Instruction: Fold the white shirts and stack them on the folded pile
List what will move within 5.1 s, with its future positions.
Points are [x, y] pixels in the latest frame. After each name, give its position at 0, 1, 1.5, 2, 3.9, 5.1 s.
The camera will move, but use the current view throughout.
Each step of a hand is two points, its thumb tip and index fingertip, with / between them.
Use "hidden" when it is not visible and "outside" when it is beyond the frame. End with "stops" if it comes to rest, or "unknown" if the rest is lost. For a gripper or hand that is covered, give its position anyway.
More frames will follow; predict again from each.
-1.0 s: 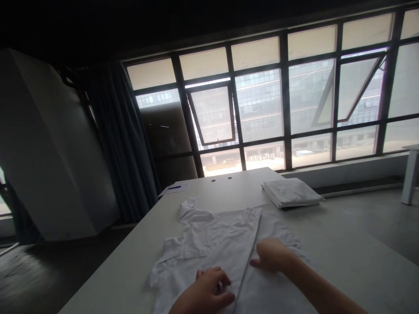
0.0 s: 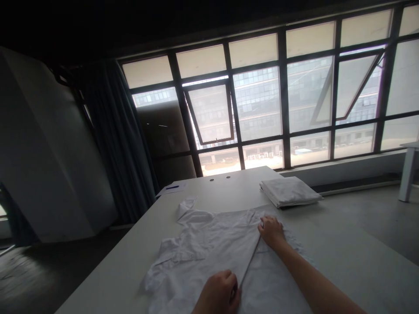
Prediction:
white long-sleeved shirt: [229, 260] [230, 261] [230, 261] [233, 269] [244, 271] [243, 272]
left hand: [235, 292]/[237, 294] [229, 307]/[231, 274] [174, 307]/[177, 279] [182, 309]/[188, 290] [196, 213]/[194, 215] [195, 250]/[191, 245]
right hand: [261, 223]/[261, 218] [248, 234]/[249, 222] [251, 239]/[248, 226] [261, 257]/[256, 238] [261, 238]/[260, 239] [256, 241]/[254, 239]

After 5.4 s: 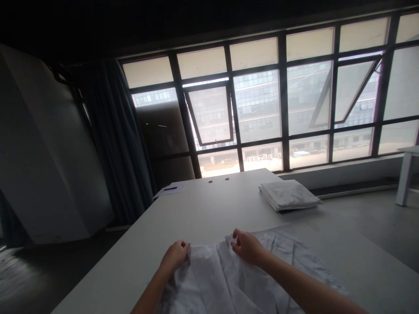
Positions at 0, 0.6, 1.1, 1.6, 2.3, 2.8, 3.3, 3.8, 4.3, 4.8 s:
white long-sleeved shirt: [240, 277] [238, 276] [238, 275] [235, 275] [232, 266] stops
left hand: [190, 243]/[187, 249] [187, 239]/[185, 245] [184, 240]/[185, 242] [206, 278]/[195, 257] [199, 246]/[185, 238] [192, 246]/[189, 237] [222, 279]/[221, 248] [200, 268]/[216, 247] [214, 273]/[220, 251] [228, 297]/[233, 288]
right hand: [234, 243]/[233, 239] [220, 233]/[220, 234] [226, 230]/[223, 227] [247, 256]/[244, 251] [256, 235]/[251, 233] [274, 264]/[258, 251] [263, 246]/[263, 244] [269, 255]/[267, 251] [272, 274]/[266, 268] [280, 289]/[276, 279]

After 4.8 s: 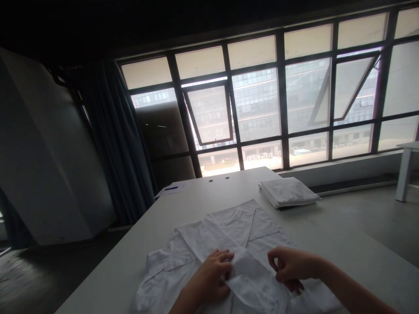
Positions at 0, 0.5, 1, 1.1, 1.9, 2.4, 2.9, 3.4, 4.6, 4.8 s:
left hand: [228, 290]/[233, 281] outside/[245, 277] [206, 235]/[209, 234] [200, 229]/[200, 231] [205, 230]/[202, 236] [199, 232]/[198, 238] [181, 239]/[178, 250] [196, 244]/[195, 240] [202, 250]/[198, 237] [184, 252]/[176, 241]
right hand: [279, 281]/[274, 272] [273, 283]/[274, 281] [293, 302]/[288, 299] [292, 300]/[292, 300] [294, 291]/[293, 287] [287, 275]/[294, 280] [283, 270]/[289, 274] [271, 273]/[266, 261] [249, 304]/[233, 266] [255, 305]/[240, 265]

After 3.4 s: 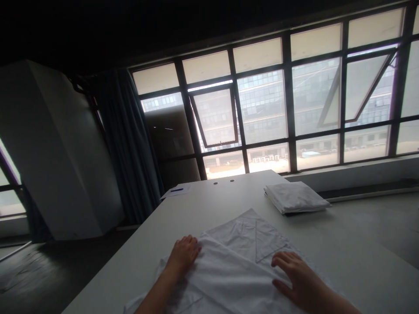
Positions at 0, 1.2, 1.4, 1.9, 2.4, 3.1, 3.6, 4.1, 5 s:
white long-sleeved shirt: [235, 270] [235, 271] [235, 271] [234, 268] [237, 255] [236, 256] [236, 253] [235, 252] [234, 250]
left hand: [200, 248]/[199, 244] [205, 254]/[202, 240] [188, 255]/[181, 243] [212, 281]/[205, 256] [237, 263]/[236, 247] [197, 285]/[201, 268] [211, 309]/[222, 293] [178, 284]/[178, 286] [176, 263]/[173, 276]
right hand: [277, 283]/[271, 270] outside/[236, 273] outside/[244, 273] [250, 292]/[242, 260] [243, 264]/[241, 242] [280, 271]/[273, 247] [287, 310]/[256, 279] [308, 263]/[306, 263] [294, 242]/[296, 244]

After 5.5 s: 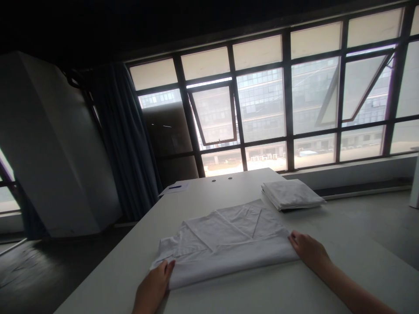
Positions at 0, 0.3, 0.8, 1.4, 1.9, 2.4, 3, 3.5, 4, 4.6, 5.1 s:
white long-sleeved shirt: [230, 245] [230, 245] [230, 245] [230, 245] [230, 245] [231, 244] [231, 244] [231, 244] [240, 273] [240, 269] [241, 268]
left hand: [173, 261]/[171, 275] [170, 260]/[171, 271] [164, 260]/[165, 268] [234, 261]/[236, 245] [239, 268]/[230, 243] [237, 266]/[230, 242] [228, 264]/[221, 241] [186, 274]/[183, 254] unknown
right hand: [292, 237]/[294, 241] [293, 236]/[295, 240] [295, 234]/[294, 236] [294, 236]/[291, 235] [299, 234]/[296, 236] [239, 259]/[232, 245] [266, 248]/[265, 233] [278, 253]/[276, 235] [298, 260]/[307, 269] [279, 222]/[278, 217] [281, 215]/[280, 216]

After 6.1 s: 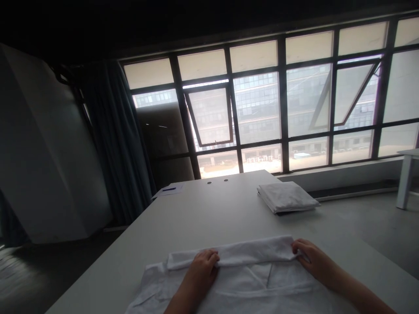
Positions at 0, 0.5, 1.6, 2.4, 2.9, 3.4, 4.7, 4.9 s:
left hand: [212, 271]/[222, 263] [211, 283]/[222, 275] [223, 284]/[230, 256] [207, 272]/[203, 255] [177, 264]/[175, 255] [169, 262]/[171, 261] [227, 285]/[226, 282] [223, 285]/[227, 270]
right hand: [299, 258]/[295, 256] [310, 270]/[303, 266] [274, 275]/[266, 252] [235, 273]/[236, 249] [261, 263]/[261, 244] [288, 248]/[284, 236] [273, 266]/[267, 248] [287, 251]/[284, 238]

